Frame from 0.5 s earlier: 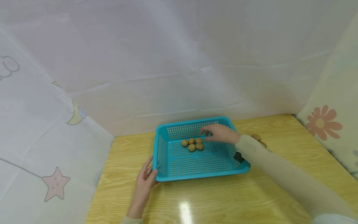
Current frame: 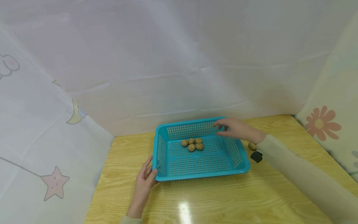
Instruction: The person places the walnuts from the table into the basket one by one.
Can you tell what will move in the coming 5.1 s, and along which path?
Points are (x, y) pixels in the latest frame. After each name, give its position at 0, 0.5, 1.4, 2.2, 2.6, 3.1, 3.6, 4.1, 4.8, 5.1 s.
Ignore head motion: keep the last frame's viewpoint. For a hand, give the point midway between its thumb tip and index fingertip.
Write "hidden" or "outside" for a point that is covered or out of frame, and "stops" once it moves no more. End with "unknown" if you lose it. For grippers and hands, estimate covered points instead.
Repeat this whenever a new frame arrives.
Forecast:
brown walnut: (255, 138) (255, 138) (255, 138) (254, 137) (251, 134) (241, 129) (226, 126) (208, 131) (205, 138) (207, 140)
right hand: (219, 131) (241, 130) (260, 136) (257, 136) (254, 134) (244, 130) (229, 127) (210, 132) (207, 138) (208, 137)

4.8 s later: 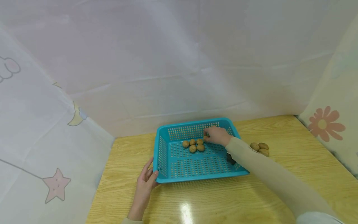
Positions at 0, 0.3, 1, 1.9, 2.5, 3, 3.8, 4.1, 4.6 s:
brown walnut: (263, 146) (263, 146) (263, 146) (263, 146) (263, 146) (262, 145) (257, 137) (252, 135) (236, 129)
right hand: (208, 139) (209, 138) (219, 131) (255, 137) (267, 145) (266, 145) (261, 139) (256, 136) (240, 132)

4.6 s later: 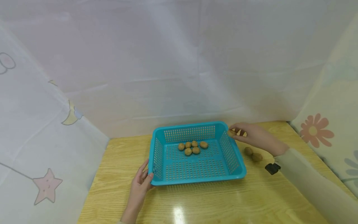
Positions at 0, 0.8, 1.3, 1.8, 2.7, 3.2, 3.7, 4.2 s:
brown walnut: (232, 133) (199, 144) (200, 147) (201, 158) stops
right hand: (235, 136) (203, 145) (203, 147) (204, 142) (233, 138) (251, 146) (259, 155) (259, 157)

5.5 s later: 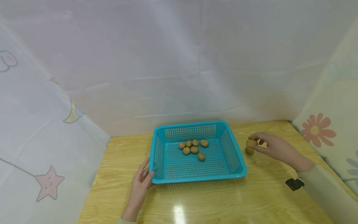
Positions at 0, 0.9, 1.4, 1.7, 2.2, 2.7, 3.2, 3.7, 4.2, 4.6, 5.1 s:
brown walnut: (252, 144) (206, 137) (192, 151) (191, 157) stops
brown walnut: (249, 151) (249, 151) (249, 151) (249, 151) (249, 151) (249, 151) (249, 151) (249, 151) (250, 150) (250, 147) (246, 142)
right hand: (255, 144) (209, 139) (195, 153) (193, 159) (195, 152) (210, 140) (238, 139) (252, 147) (252, 150) (252, 147) (249, 143)

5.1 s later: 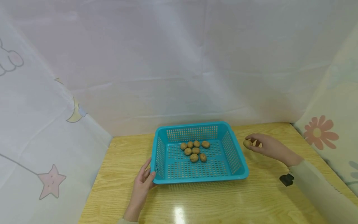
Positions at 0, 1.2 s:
brown walnut: (248, 144) (208, 138)
right hand: (251, 145) (210, 139)

